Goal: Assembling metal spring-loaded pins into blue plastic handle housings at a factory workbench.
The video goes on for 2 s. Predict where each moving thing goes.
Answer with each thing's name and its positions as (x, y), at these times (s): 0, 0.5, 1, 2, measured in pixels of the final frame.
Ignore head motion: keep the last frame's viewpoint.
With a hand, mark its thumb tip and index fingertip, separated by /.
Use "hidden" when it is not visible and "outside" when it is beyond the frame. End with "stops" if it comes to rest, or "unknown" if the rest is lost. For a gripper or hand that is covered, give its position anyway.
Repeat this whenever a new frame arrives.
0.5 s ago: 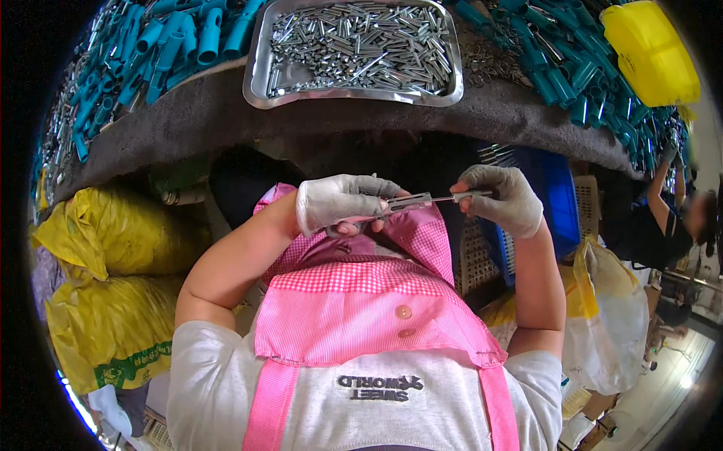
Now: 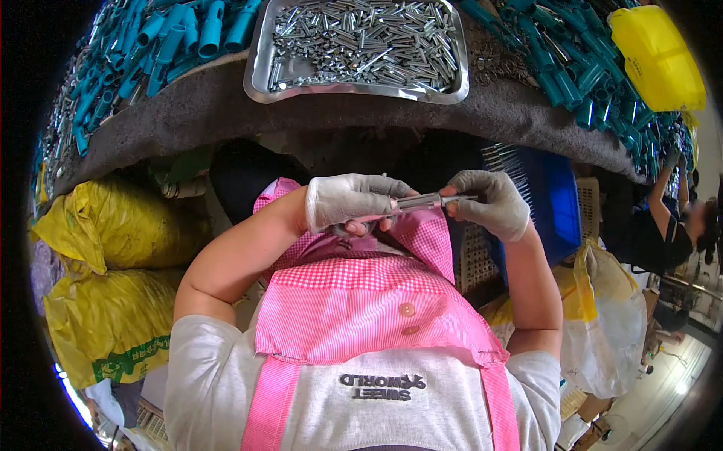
slotted metal housing with lever: (409, 204) (408, 215) (404, 212) (362, 161)
metal spring-loaded pin: (454, 198) (448, 206) (428, 203) (381, 136)
left hand: (395, 209)/(413, 201) (394, 223)/(414, 207) (394, 213)/(409, 206) (349, 174)/(359, 156)
right hand: (450, 211)/(447, 198) (441, 214)/(439, 205) (439, 198)/(424, 197) (478, 27)/(458, 11)

